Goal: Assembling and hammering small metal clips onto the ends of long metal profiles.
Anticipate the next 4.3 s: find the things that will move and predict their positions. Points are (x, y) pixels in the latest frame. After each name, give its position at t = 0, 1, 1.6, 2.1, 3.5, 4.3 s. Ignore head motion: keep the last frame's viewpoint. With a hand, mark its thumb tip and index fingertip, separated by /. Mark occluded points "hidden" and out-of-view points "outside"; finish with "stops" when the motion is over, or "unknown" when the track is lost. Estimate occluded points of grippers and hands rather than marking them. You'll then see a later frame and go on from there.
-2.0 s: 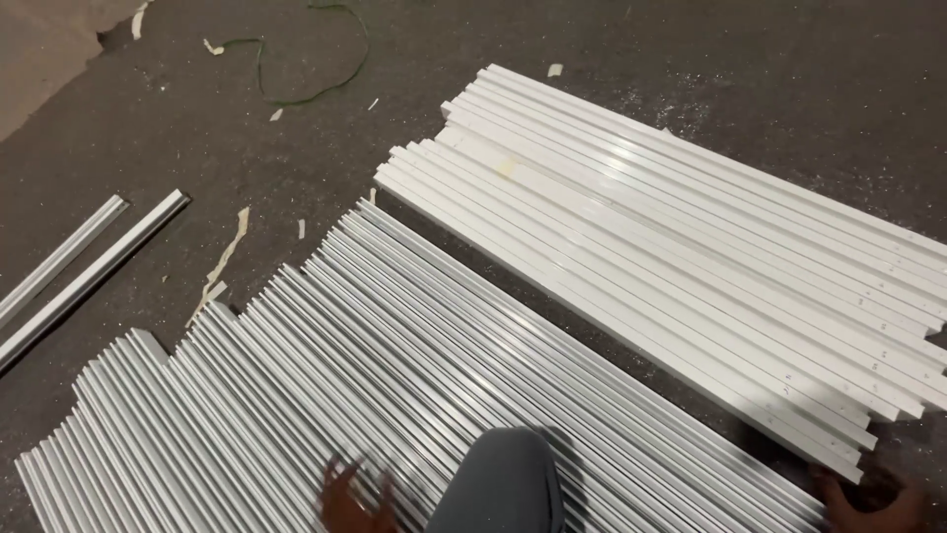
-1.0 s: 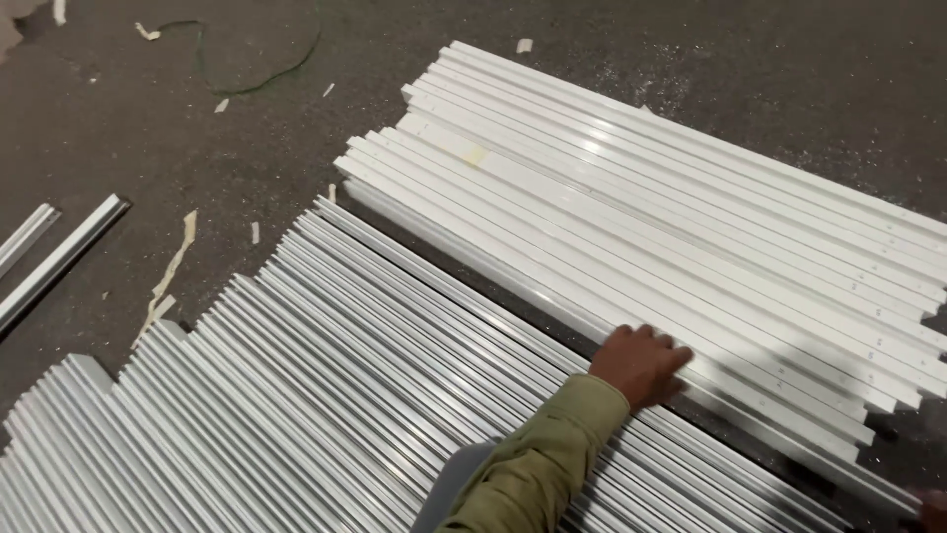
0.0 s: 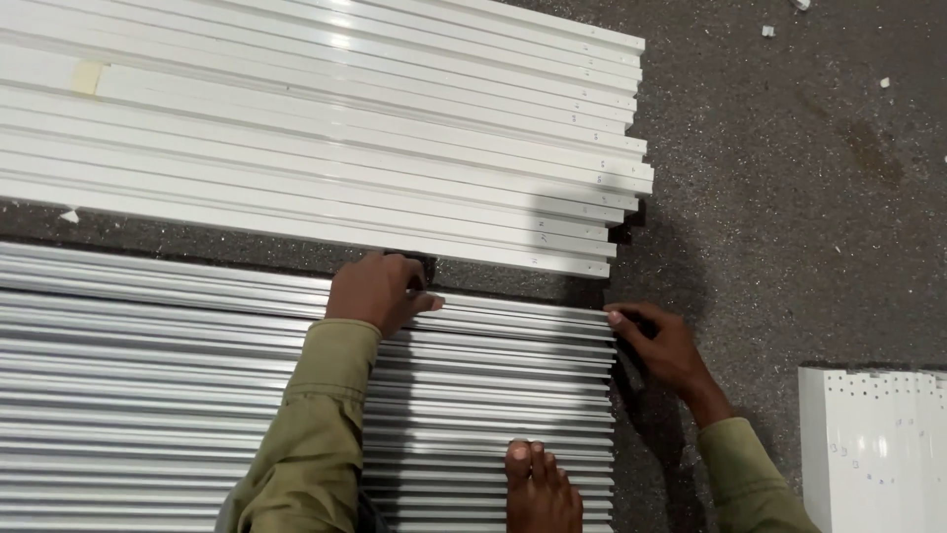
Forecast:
long white metal profile: (303, 235) (320, 255) (305, 265) hidden hidden hidden
long white metal profile: (306, 218) (306, 218) (314, 215) (315, 242) (319, 245) hidden
long white metal profile: (303, 201) (303, 201) (303, 201) (303, 201) (320, 230) (329, 234)
long white metal profile: (311, 185) (311, 185) (311, 185) (311, 185) (311, 185) (335, 193)
left hand: (444, 304)/(414, 291) (428, 262)/(404, 266) (408, 253)/(389, 204) (403, 250)/(376, 243) (403, 227)/(387, 227) (402, 215)/(384, 195)
right hand: (611, 318)/(607, 311) (616, 289)/(631, 306) (594, 258)/(609, 246) (618, 256)/(617, 275) (611, 253)/(616, 247) (636, 215)/(650, 229)

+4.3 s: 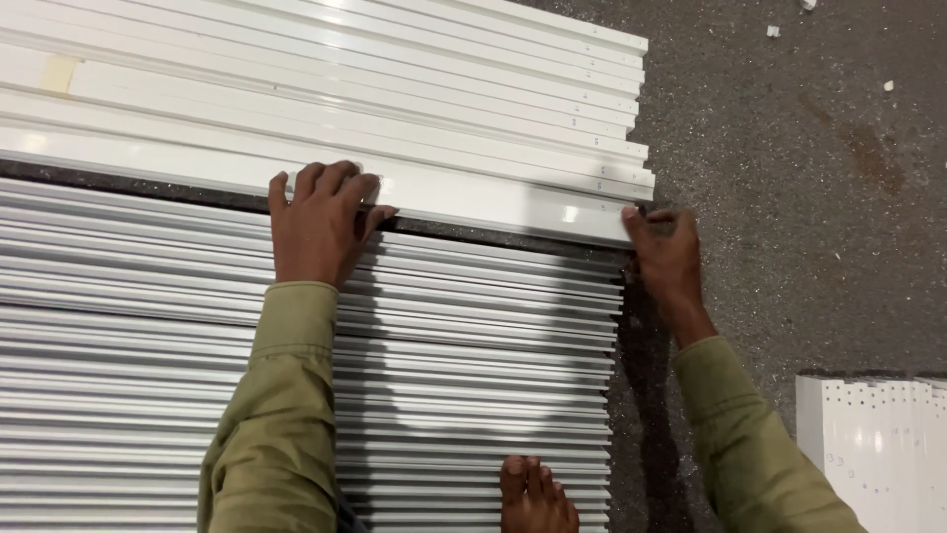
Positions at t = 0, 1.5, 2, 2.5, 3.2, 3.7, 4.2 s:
long white metal profile: (315, 184) (308, 213) hidden hidden hidden hidden hidden
long white metal profile: (321, 150) (321, 162) (293, 179) (296, 204) stops
bundle of white metal profiles: (326, 124) (326, 124) (326, 124) (300, 138) (316, 149) (373, 159) (418, 165)
strip of masking tape: (58, 74) (58, 74) (58, 74) outside outside outside outside
left hand: (387, 208)/(368, 186) (373, 191)/(355, 152) (387, 198)/(354, 173) (350, 181)/(338, 122) (333, 173)/(316, 118) (366, 166)/(350, 120) (382, 175)/(352, 134)
right hand: (630, 213)/(643, 228) (647, 196)/(652, 199) (620, 195)/(629, 205) (633, 209)/(643, 199) (655, 179)/(651, 175) (649, 188)/(647, 200) (669, 186)/(660, 188)

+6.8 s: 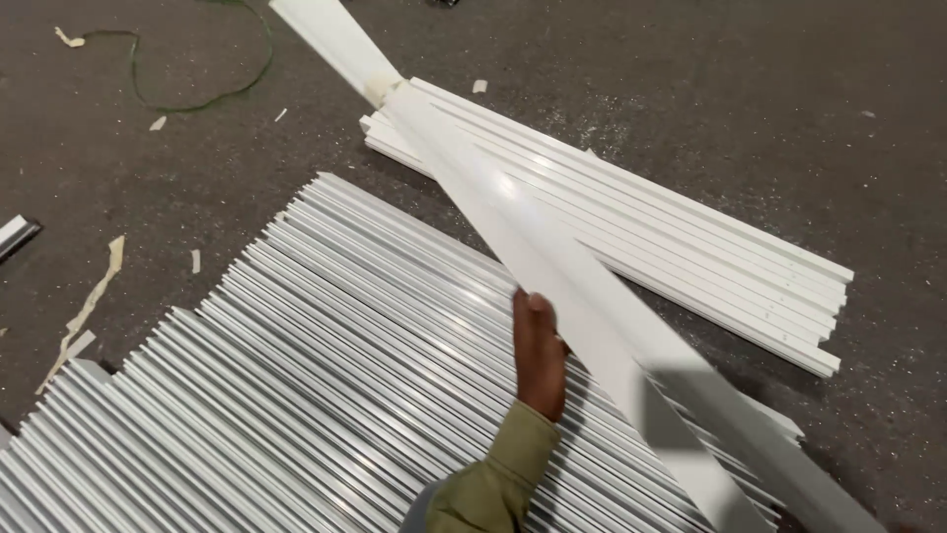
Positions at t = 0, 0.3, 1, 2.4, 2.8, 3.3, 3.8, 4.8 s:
bundle of white metal profiles: (562, 281) (535, 285) (598, 221) (751, 223) (669, 247) (593, 264) (604, 269) (588, 251)
strip of masking tape: hidden (442, 169) (550, 151) (643, 104) (714, 216) (905, 414) (897, 459) (803, 255)
strip of masking tape: (385, 95) hidden hidden hidden hidden hidden hidden (571, 188)
left hand: (536, 296)/(529, 277) (589, 308)/(573, 302) (675, 370)/(655, 338) (697, 422)/(708, 397) (711, 420)/(705, 391) (643, 332)/(630, 324) (656, 341)/(637, 325) (661, 333)/(606, 301)

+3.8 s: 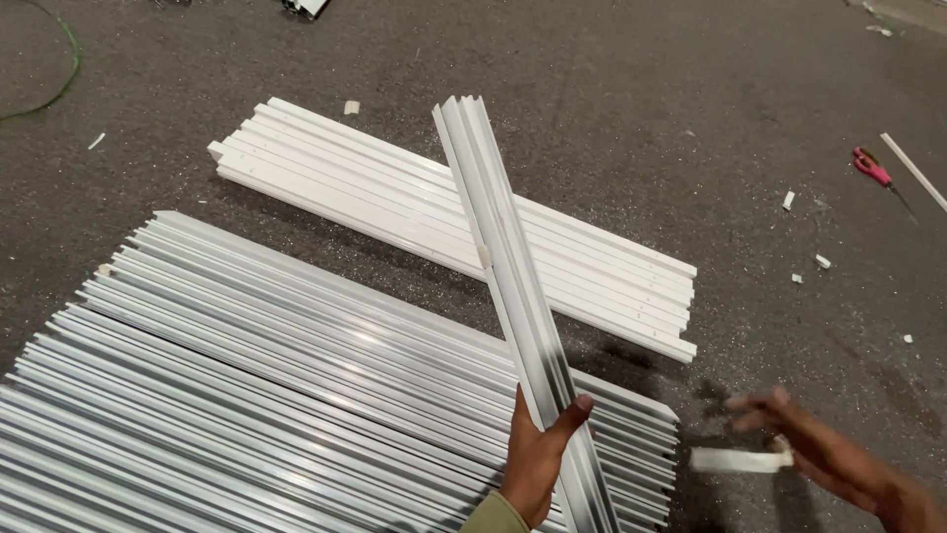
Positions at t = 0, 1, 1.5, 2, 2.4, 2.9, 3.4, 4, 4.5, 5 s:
bundle of white metal profiles: (525, 323) (511, 307) (602, 290) (749, 366) (747, 420) stops
long white metal profile: hidden hidden (541, 298) (518, 303) (588, 328) (619, 323) (569, 334) (554, 325) (548, 334) (402, 320)
strip of masking tape: (741, 460) (717, 323) (717, 323) (717, 323) hidden hidden hidden hidden hidden hidden
strip of masking tape: hidden (472, 239) (551, 224) (532, 237) (629, 273) (673, 308) (823, 404) (818, 406) (816, 407) (843, 467)
left hand: (587, 399)/(555, 375) (598, 396)/(529, 355) (583, 371)/(539, 335) (557, 389)/(520, 354) (620, 424)/(572, 371) (639, 439)/(575, 365) (593, 428)/(542, 364) (581, 420)/(531, 364) (552, 389)/(554, 385) (383, 323)/(373, 319)
right hand: (792, 379)/(751, 401) (552, 313)/(587, 230) (563, 265)/(592, 246) (731, 330)/(767, 318) (668, 249)/(657, 230) (746, 314)/(722, 306) (803, 364)/(816, 390) (805, 360)/(797, 340) (769, 438)/(769, 438) outside/(641, 499)

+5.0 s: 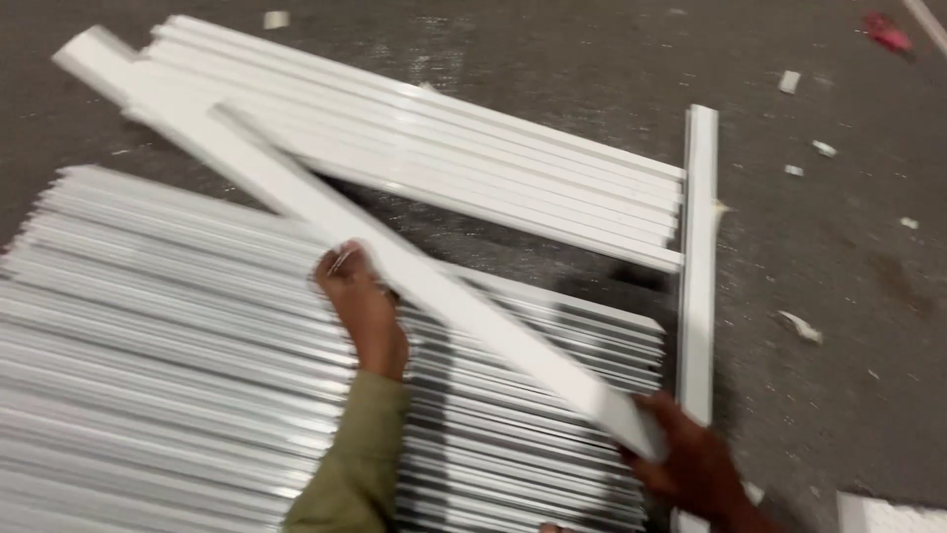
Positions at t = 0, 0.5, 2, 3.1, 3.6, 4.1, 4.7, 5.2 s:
bundle of white metal profiles: (697, 314) (697, 314) (697, 314) (683, 351) (740, 347) (793, 343) (885, 351) (845, 360)
long white metal profile: (363, 244) (420, 249) (412, 303) (429, 264) stops
strip of masking tape: hidden hidden hidden (639, 299) (596, 339) (618, 373) (700, 476) outside
left hand: (352, 250)/(345, 247) (487, 303)/(475, 291) (516, 331)/(490, 305) (608, 346)/(583, 305) (594, 351)/(591, 363) (596, 352)/(601, 358) (837, 528)/(833, 509) (763, 512)/outside
right hand: (627, 456)/(635, 393) (626, 352)/(618, 321) (667, 344)/(668, 346) (716, 458)/(686, 442) unknown

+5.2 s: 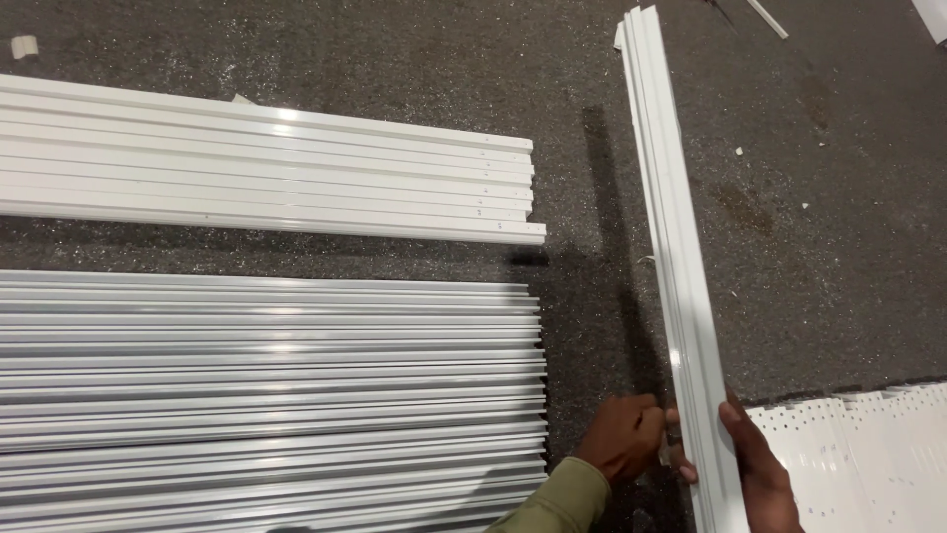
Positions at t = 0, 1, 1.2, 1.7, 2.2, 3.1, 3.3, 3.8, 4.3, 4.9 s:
bundle of white metal profiles: (684, 274) (677, 271) (603, 262) (373, 310) (331, 306) (248, 297) stops
long white metal profile: (274, 222) (274, 222) (274, 222) (274, 222) (274, 222) (274, 222) (274, 222) (235, 251) (224, 242) (250, 270)
strip of masking tape: (664, 452) hidden hidden hidden hidden (595, 454) (642, 424) hidden hidden (690, 347)
left hand: (650, 411)/(649, 435) (653, 466)/(655, 418) (606, 359)/(614, 342) (329, 309)/(341, 305) (259, 326)/(231, 321) (311, 323)/(297, 315) (321, 328)/(307, 319) (322, 325)/(308, 314) (314, 264)/(286, 212) (300, 298)/(269, 263)
right hand: (728, 406)/(708, 395) (679, 379)/(696, 347) (637, 389)/(653, 349) (574, 416)/(565, 367) (479, 326)/(466, 290) outside/(542, 490) (660, 433)/(646, 430) (550, 272)/(568, 224) (570, 231)/(571, 217) (533, 246)/(538, 261)

